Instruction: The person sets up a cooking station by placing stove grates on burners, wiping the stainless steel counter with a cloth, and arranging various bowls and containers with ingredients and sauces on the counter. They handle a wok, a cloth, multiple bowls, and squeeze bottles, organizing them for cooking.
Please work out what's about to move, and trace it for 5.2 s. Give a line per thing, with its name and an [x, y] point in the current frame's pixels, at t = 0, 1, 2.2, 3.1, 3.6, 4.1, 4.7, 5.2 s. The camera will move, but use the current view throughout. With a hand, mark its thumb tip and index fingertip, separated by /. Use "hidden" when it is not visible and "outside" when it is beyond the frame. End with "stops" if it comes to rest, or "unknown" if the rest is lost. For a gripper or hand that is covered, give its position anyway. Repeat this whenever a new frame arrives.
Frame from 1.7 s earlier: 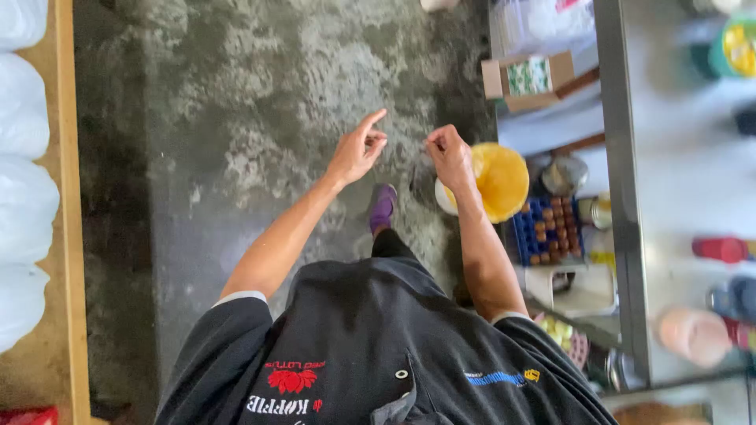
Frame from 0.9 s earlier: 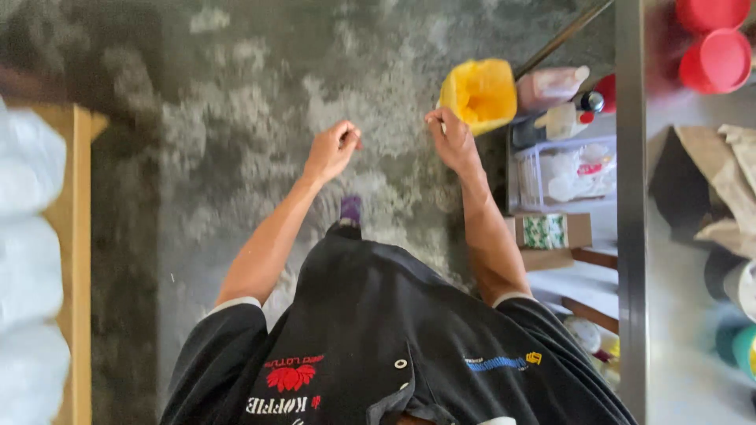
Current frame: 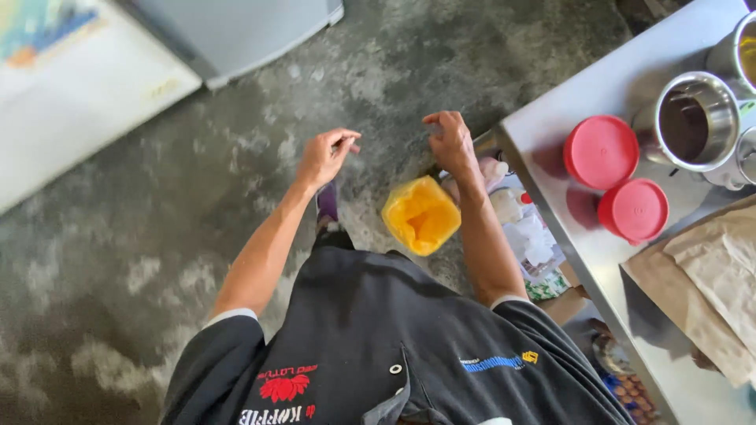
left hand: [351, 141]/[356, 139] outside outside outside outside outside outside outside
right hand: [436, 134]/[428, 119] outside outside outside outside outside outside outside

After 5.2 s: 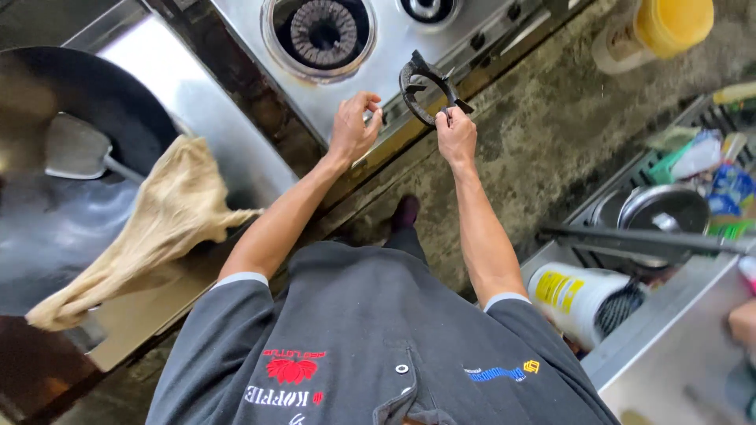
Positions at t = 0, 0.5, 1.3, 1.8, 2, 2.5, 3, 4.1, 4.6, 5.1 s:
small black stove grate: [430, 91] outside outside outside outside stops
left hand: [379, 112]/[376, 101] [410, 49]/[404, 40] [401, 34]/[393, 30] [389, 26]/[391, 13] [388, 10]/outside [415, 28]/[412, 21] [408, 22]/[394, 10] outside [432, 50]/[423, 37] [289, 309]/[285, 312]
right hand: [440, 111]/[443, 115] [450, 9]/[455, 11] [453, 0]/outside [452, 2]/outside [451, 4]/outside outside [454, 8]/outside outside [430, 26]/[431, 41] [274, 259]/[278, 255]

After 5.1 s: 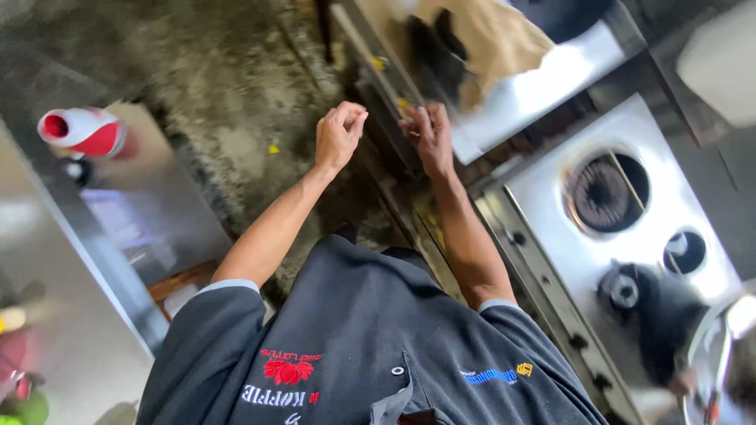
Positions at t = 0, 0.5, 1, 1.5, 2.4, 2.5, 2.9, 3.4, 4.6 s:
small black stove grate: hidden hidden outside outside outside outside outside outside [491, 275]
left hand: [365, 116]/[362, 111] [294, 21]/outside outside outside outside outside outside outside [496, 234]/[511, 230]
right hand: [420, 108]/[420, 113] outside outside outside outside outside outside outside [476, 292]/[470, 289]

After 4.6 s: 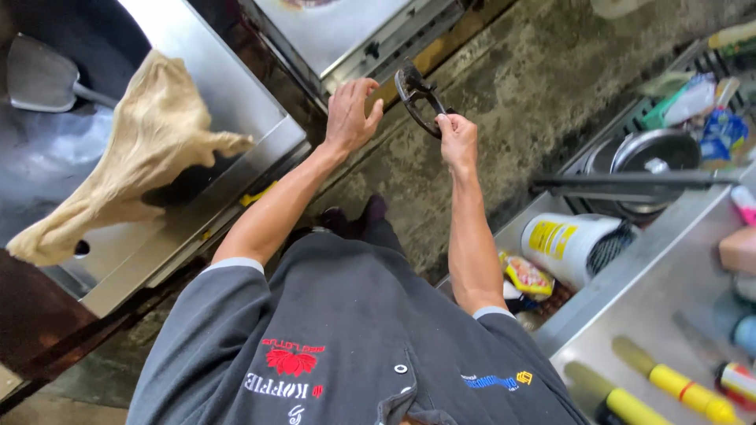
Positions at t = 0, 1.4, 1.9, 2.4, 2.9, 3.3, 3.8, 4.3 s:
small black stove grate: [422, 100] outside outside outside outside outside outside hidden
left hand: [380, 103]/[373, 86] outside outside outside outside [331, 80]/[308, 60] [251, 258]/[221, 265] [142, 417]/outside
right hand: [440, 113]/[436, 119] outside outside outside outside [326, 55]/[313, 41] [244, 246]/[253, 232] outside/[82, 412]

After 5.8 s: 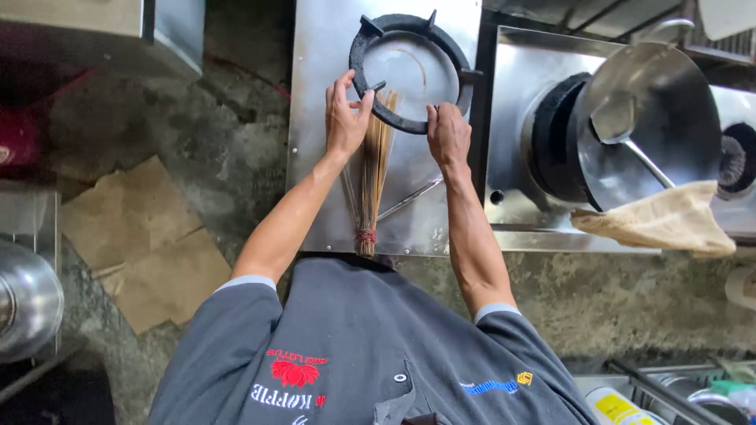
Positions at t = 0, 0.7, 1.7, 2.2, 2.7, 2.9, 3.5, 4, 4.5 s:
large black stove grate: [411, 74] [534, 223] [664, 333] [746, 298] outside outside outside [734, 151] [727, 149]
left hand: [371, 90]/[352, 69] [518, 238]/[518, 233] [651, 326]/[658, 323] [720, 279]/[738, 275] [741, 239]/[747, 232] outside [753, 174]/[741, 157] [720, 156]/[719, 143] [717, 139]/[713, 131]
right hand: [429, 106]/[440, 115] [552, 262]/[548, 270] [656, 356]/[652, 363] [752, 331]/[731, 331] outside outside [754, 177]/[746, 184] [716, 180]/[710, 182] outside

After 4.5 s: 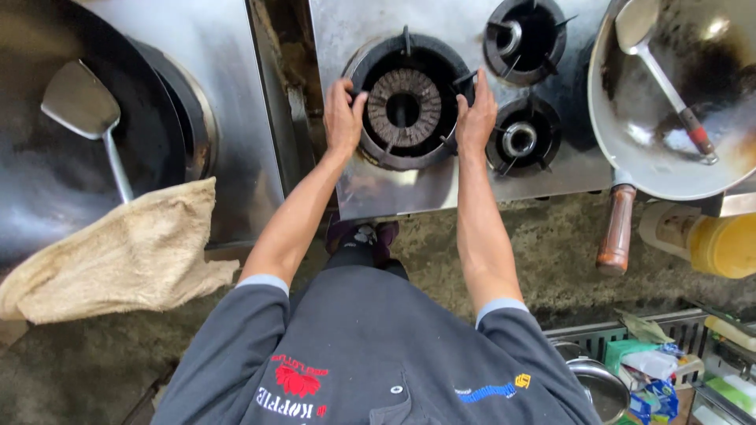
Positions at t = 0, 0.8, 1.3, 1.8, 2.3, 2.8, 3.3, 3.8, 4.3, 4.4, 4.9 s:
left hand: [364, 95]/[349, 85] [384, 157]/[366, 137] [384, 199]/[363, 176] [263, 300]/[230, 299] [146, 411]/[110, 424] outside outside outside outside outside outside
right hand: [456, 95]/[480, 62] [435, 131]/[449, 121] [386, 178]/[403, 180] [257, 296]/[253, 284] [122, 418]/[126, 405] outside/[1, 409] outside outside outside outside outside

